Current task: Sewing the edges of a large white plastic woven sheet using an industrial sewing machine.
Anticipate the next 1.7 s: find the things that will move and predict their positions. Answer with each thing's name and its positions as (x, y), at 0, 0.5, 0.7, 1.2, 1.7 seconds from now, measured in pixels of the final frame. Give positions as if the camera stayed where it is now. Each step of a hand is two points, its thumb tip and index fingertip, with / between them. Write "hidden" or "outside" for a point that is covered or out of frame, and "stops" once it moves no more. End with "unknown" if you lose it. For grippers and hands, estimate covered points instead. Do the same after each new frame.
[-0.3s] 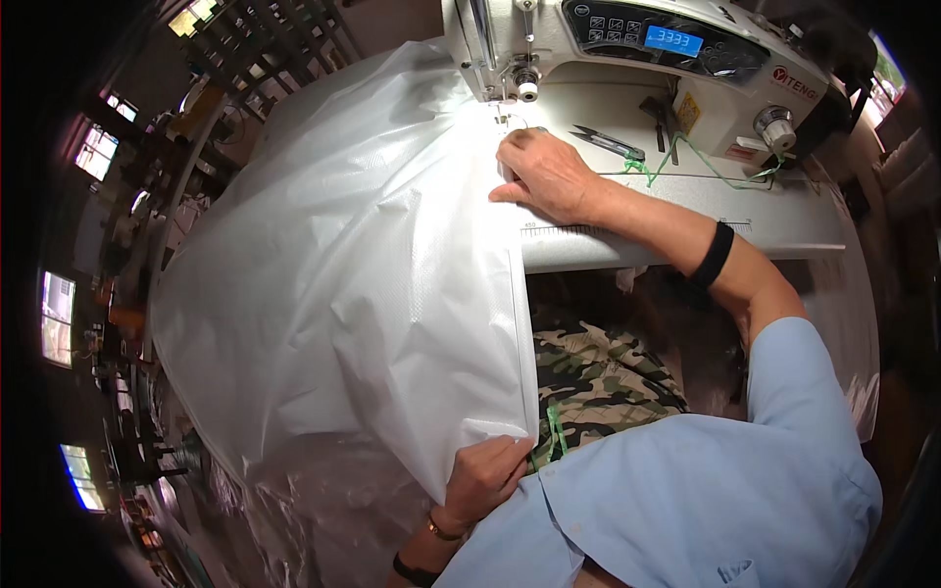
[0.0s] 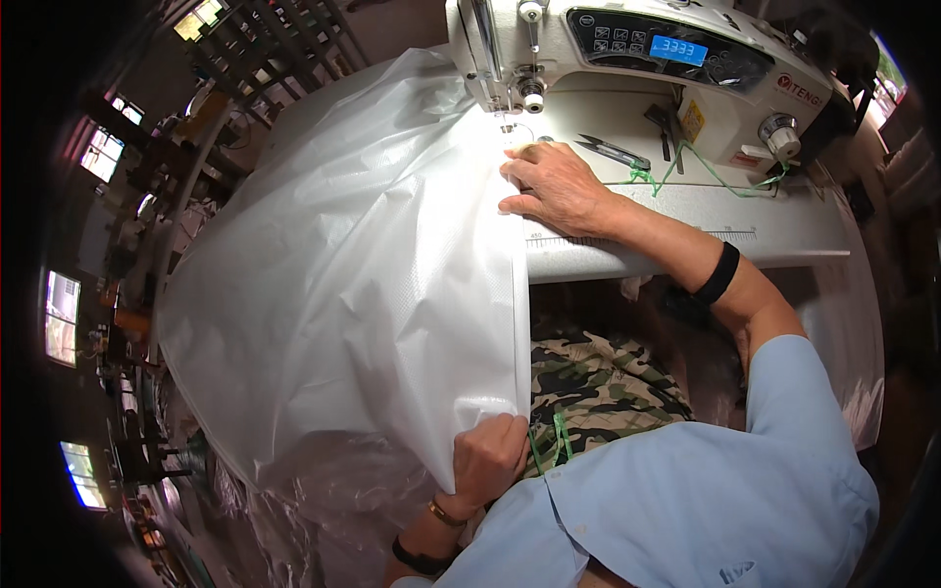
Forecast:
large white woven plastic sheet: (370, 272) (356, 271) (354, 272) (345, 275) (339, 268)
left hand: (521, 437)/(520, 435) (501, 352)/(497, 365) (508, 321)/(505, 333) (506, 261)/(502, 261) (502, 259)/(494, 268)
right hand: (502, 212)/(512, 178) (501, 222)/(507, 172) (505, 224)/(509, 167) (540, 263)/(549, 258) (412, 341)/(415, 342)

